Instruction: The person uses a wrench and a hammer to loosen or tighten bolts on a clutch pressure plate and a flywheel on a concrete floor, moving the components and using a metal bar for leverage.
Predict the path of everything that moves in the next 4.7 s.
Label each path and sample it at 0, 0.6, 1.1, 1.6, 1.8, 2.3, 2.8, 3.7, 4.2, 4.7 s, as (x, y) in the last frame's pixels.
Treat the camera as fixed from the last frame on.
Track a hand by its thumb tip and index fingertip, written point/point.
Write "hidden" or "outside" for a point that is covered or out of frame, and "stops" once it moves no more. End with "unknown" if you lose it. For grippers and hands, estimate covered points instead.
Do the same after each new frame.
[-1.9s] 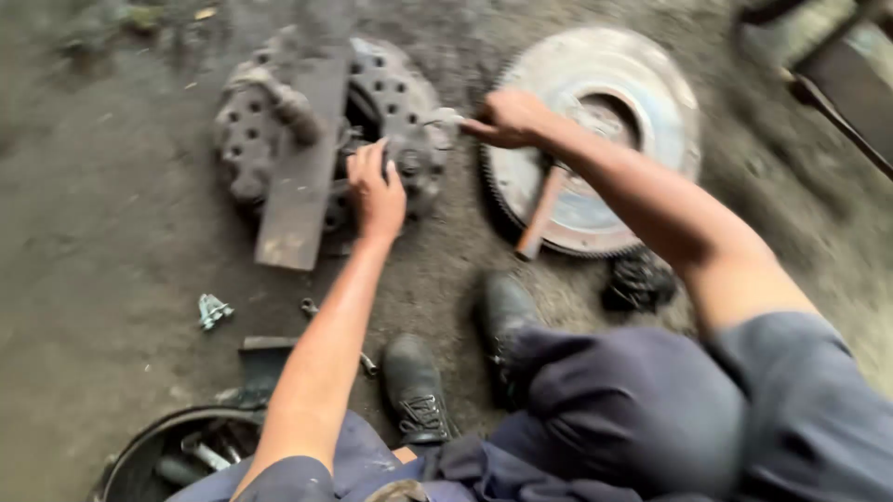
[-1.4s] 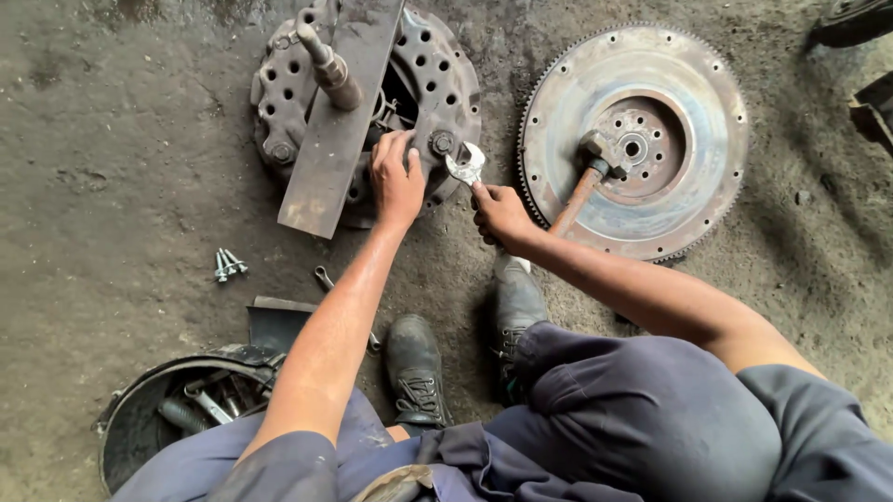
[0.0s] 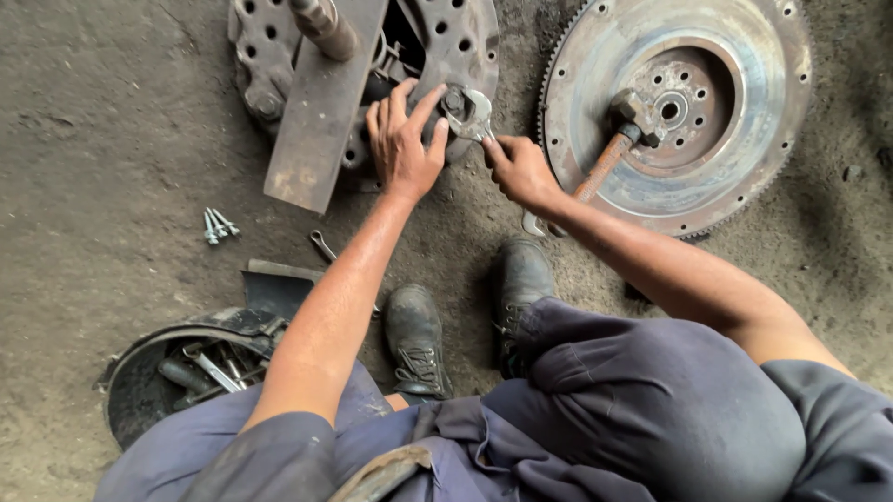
large silver open-ended wrench: (502, 165) (511, 53) (524, 43) (518, 164) (496, 180) (474, 175) (526, 36) (477, 174) (511, 32) (508, 168)
left hand: (444, 121)/(440, 85) (450, 124)/(437, 79) (450, 124)/(443, 78) (444, 123)/(444, 81) (442, 117)/(446, 84) (440, 115)/(446, 88) (447, 116)/(445, 81) (438, 110)/(444, 85) (436, 110)/(437, 77) (430, 104)/(442, 87)
right hand: (485, 139)/(492, 163) (490, 72)/(540, 61) (499, 58)/(533, 56) (502, 138)/(508, 165) (480, 146)/(479, 176) (467, 150)/(469, 176) (507, 47)/(558, 35) (467, 146)/(466, 174) (481, 41)/(532, 27) (490, 142)/(497, 172)

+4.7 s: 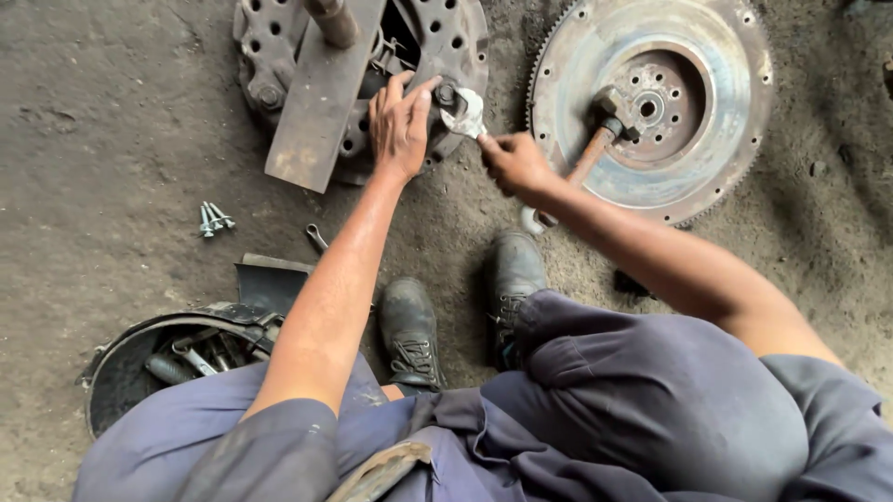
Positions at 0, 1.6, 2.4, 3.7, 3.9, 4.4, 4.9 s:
large silver open-ended wrench: (498, 162) (526, 110) (466, 186) (489, 197) (475, 195) (459, 200) (511, 152)
dark hex nut: (446, 93) (446, 93) hidden (460, 134) (464, 127) (454, 128) (460, 111)
left hand: (425, 92)/(436, 79) (431, 94)/(443, 77) (439, 112)/(447, 94) (467, 133)/(462, 118) (468, 132)/(463, 110) (467, 135)/(464, 108) (474, 124)/(466, 93)
right hand: (481, 135)/(487, 166) (511, 95)/(528, 117) (456, 185)/(457, 194) (474, 165)/(477, 191) (470, 163)/(460, 193) (456, 164)/(441, 188) (484, 128)/(496, 144)

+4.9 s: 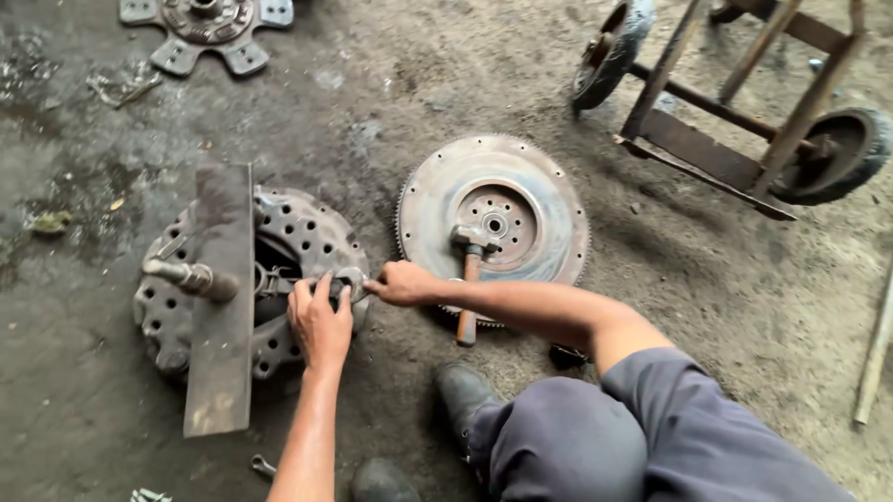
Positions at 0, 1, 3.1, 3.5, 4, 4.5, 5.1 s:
large silver open-ended wrench: (398, 291) (404, 309) (369, 191) (409, 259) (409, 280) stops
left hand: (349, 291)/(331, 274) (324, 294)/(323, 275) (337, 286)/(324, 264) (330, 269)/(330, 267) (343, 275)/(334, 278) (336, 286)/(337, 282) (331, 278)/(331, 274)
right hand: (366, 287)/(384, 292) (376, 296)/(390, 311) (345, 200)/(351, 199) (378, 246)/(396, 264) (376, 261)/(392, 282) (382, 261)/(395, 281) (384, 260)/(397, 279)

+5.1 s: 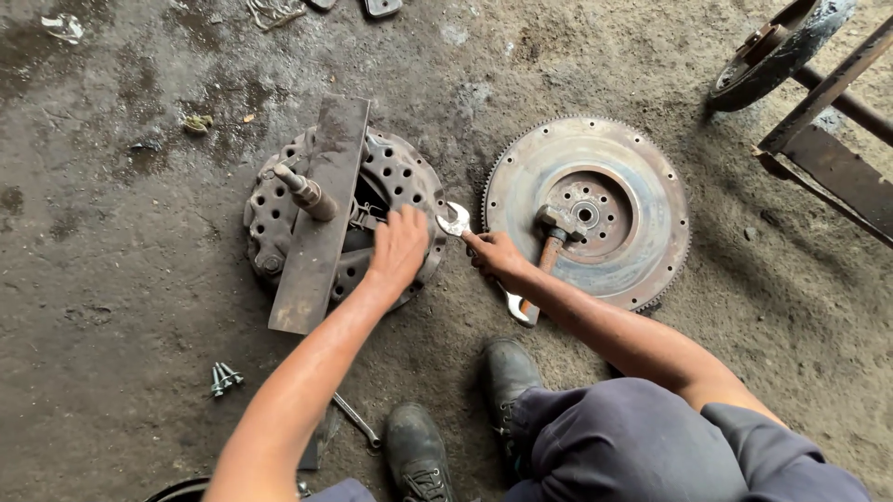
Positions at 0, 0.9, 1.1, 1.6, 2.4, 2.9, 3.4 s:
large silver open-ended wrench: (487, 262) (477, 265) (470, 266) (471, 268) (471, 269) (471, 272) (445, 280)
left hand: (410, 235)/(410, 231) (410, 242)/(411, 237) (409, 227)/(398, 225) (419, 234)/(401, 225) (425, 234)/(407, 226) (421, 239)/(418, 226) (379, 363)/(385, 354)

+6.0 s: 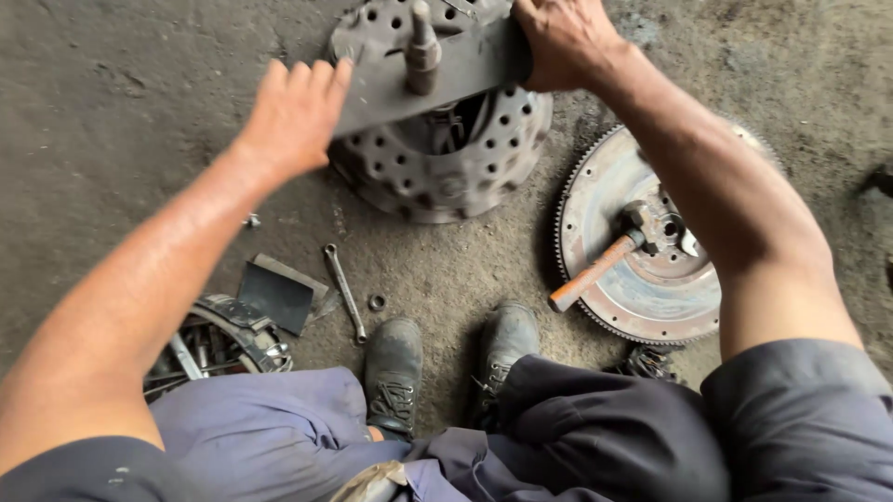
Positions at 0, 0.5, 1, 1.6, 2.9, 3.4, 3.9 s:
large silver open-ended wrench: (688, 230) (688, 230) (688, 230) (688, 230) (765, 166) (704, 151) (731, 143)
clutch pressure plate with bolted flat metal bar: (440, 109) (433, 118) (412, 120) (432, 113) (470, 97) (457, 92) (438, 86)
left hand: (320, 144)/(342, 59) (308, 24)/(329, 2) (252, 2)/(272, 23) outside (367, 16)/outside unknown

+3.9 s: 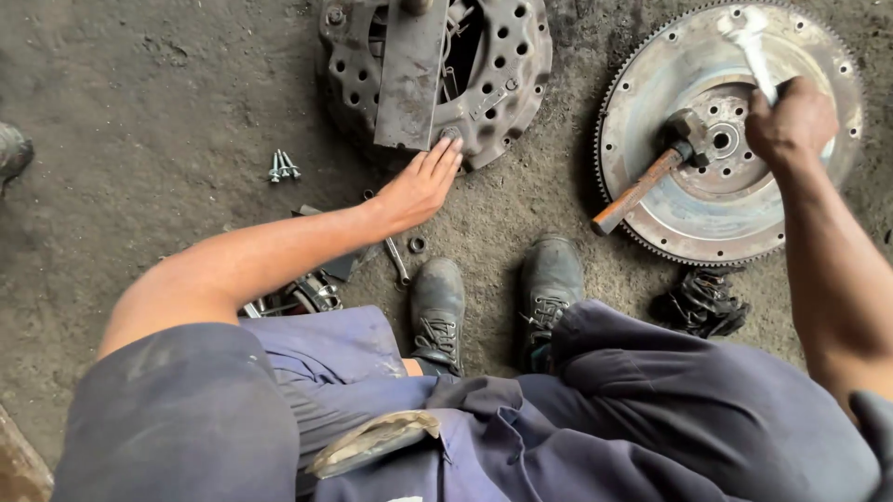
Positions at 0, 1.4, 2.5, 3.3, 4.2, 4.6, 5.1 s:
large silver open-ended wrench: (772, 92) (519, 143) (567, 143) (582, 95) (549, 124) (549, 122) (631, 133)
hammer with orange wooden handle: (649, 179) (649, 179) (649, 179) (681, 186) (682, 113) (607, 129) (586, 248)
left hand: (437, 189)/(455, 154) (475, 187)/(506, 153) (513, 152)/(544, 86) (521, 164)/(536, 90) (524, 154)/(548, 96) (525, 159)/(545, 99) (510, 170)/(540, 100)
right hand: (755, 101)/(776, 105) (523, 160)/(523, 145) (528, 179)/(533, 161) (661, 208)/(660, 220) (647, 158)/(657, 177) (585, 140)/(574, 164) (549, 238)/(541, 251)

